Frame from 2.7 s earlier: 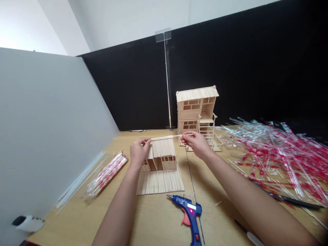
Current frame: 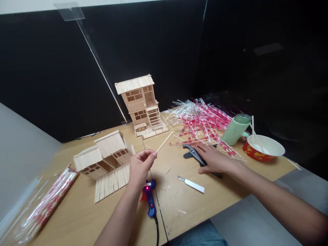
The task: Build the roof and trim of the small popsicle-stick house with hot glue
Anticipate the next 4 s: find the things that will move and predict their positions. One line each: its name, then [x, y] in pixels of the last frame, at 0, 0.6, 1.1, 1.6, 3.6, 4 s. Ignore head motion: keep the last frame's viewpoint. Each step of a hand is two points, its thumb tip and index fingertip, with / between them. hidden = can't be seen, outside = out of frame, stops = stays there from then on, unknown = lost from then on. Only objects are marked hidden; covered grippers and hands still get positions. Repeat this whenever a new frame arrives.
thin wooden stick: [163, 144] [157, 148] [149, 144] [158, 130] [150, 146] [112, 150]
black cutting pliers: [199, 157] [199, 157] [196, 149] [167, 151] hidden [187, 155]
left hand: [158, 153]/[157, 156] [153, 156]/[150, 157] [146, 153]/[145, 158] [152, 140]/[151, 144] [148, 146]/[149, 146] [113, 150]/[114, 151]
right hand: [200, 171]/[193, 146] [211, 167]/[204, 141] [207, 152]/[199, 143] [169, 162]/[166, 158] unknown

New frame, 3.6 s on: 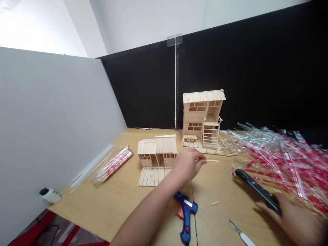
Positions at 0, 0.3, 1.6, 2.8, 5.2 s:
thin wooden stick: [208, 161] [173, 148] [165, 136] stops
left hand: [207, 160]/[207, 161] [173, 148]/[174, 149] [154, 134]/[154, 135] [154, 134]/[155, 135] unknown

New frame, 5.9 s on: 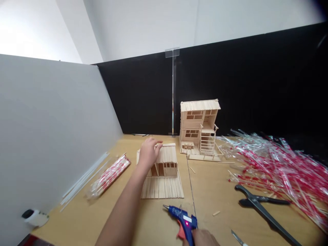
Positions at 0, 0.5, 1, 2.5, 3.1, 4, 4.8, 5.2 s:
thin wooden stick: [165, 145] [164, 146] [172, 162] [179, 180] [179, 180] [178, 177] [175, 175] [174, 175]
blue hot glue gun: hidden hidden [215, 185] [208, 181] [210, 182] [207, 183] [206, 185] [205, 185]
left hand: [161, 145]/[163, 145] [162, 143]/[164, 145] [174, 161]/[173, 164] [181, 177]/[179, 178] [182, 177]/[179, 179] [179, 176]/[178, 178] [177, 173]/[176, 176] [175, 172]/[174, 175]

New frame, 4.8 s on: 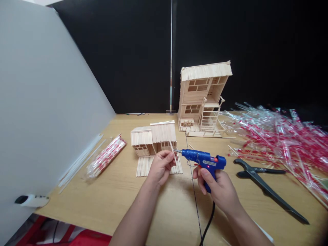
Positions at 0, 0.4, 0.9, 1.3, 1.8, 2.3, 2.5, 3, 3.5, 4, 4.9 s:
thin wooden stick: [173, 153] [171, 153] [170, 152] [169, 152] [165, 152] [162, 151] [162, 151] [159, 150] [154, 116] [161, 115] [164, 121]
blue hot glue gun: [207, 162] [205, 162] [204, 163] [204, 163] [201, 164] [200, 165] [200, 166] [197, 164] [171, 191] stops
left hand: [175, 153]/[175, 156] [173, 152]/[172, 155] [172, 152]/[171, 153] [170, 151]/[169, 151] [166, 149]/[165, 149] [161, 147]/[161, 147] [160, 146]/[160, 148] [154, 145]/[155, 146] [155, 117]/[154, 119] [161, 117]/[161, 117] [160, 120]/[162, 122]
right hand: [200, 168]/[195, 177] [198, 169]/[194, 178] [198, 169]/[194, 179] [197, 170]/[194, 180] [195, 171]/[193, 182] [194, 172]/[192, 183] [194, 173]/[193, 184] [191, 172]/[193, 184] [172, 198]/[179, 205] [172, 201]/[176, 205] [172, 200]/[176, 204]

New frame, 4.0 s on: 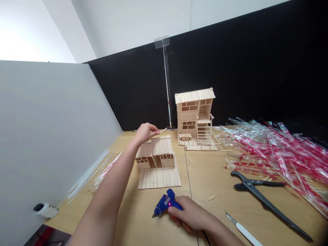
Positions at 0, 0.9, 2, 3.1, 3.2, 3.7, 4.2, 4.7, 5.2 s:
thin wooden stick: [159, 131] [161, 136] stops
left hand: [160, 133]/[159, 133] [159, 135]/[161, 137] [162, 136]/[162, 137] [165, 138]/[167, 134] [165, 139]/[168, 134] [162, 139]/[167, 136] [164, 139]/[169, 134] [166, 139]/[171, 136] [160, 136]/[164, 129]

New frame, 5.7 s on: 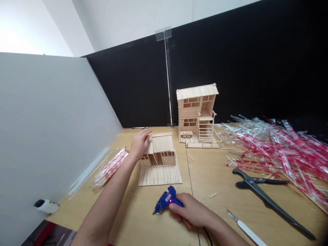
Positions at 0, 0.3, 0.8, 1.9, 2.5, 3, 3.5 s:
blue hot glue gun: [168, 199] [168, 198] [167, 198] [171, 187] [164, 136] [167, 136] [190, 137]
left hand: [148, 135]/[153, 131] [151, 138]/[155, 134] [164, 140]/[166, 131] [112, 157]/[114, 160] [122, 161]/[125, 164] stops
right hand: [170, 207]/[174, 212] [170, 207]/[175, 212] [171, 207]/[175, 213] [171, 191]/[175, 201] [160, 140]/[163, 146] [163, 140]/[166, 146] [185, 140]/[187, 147]

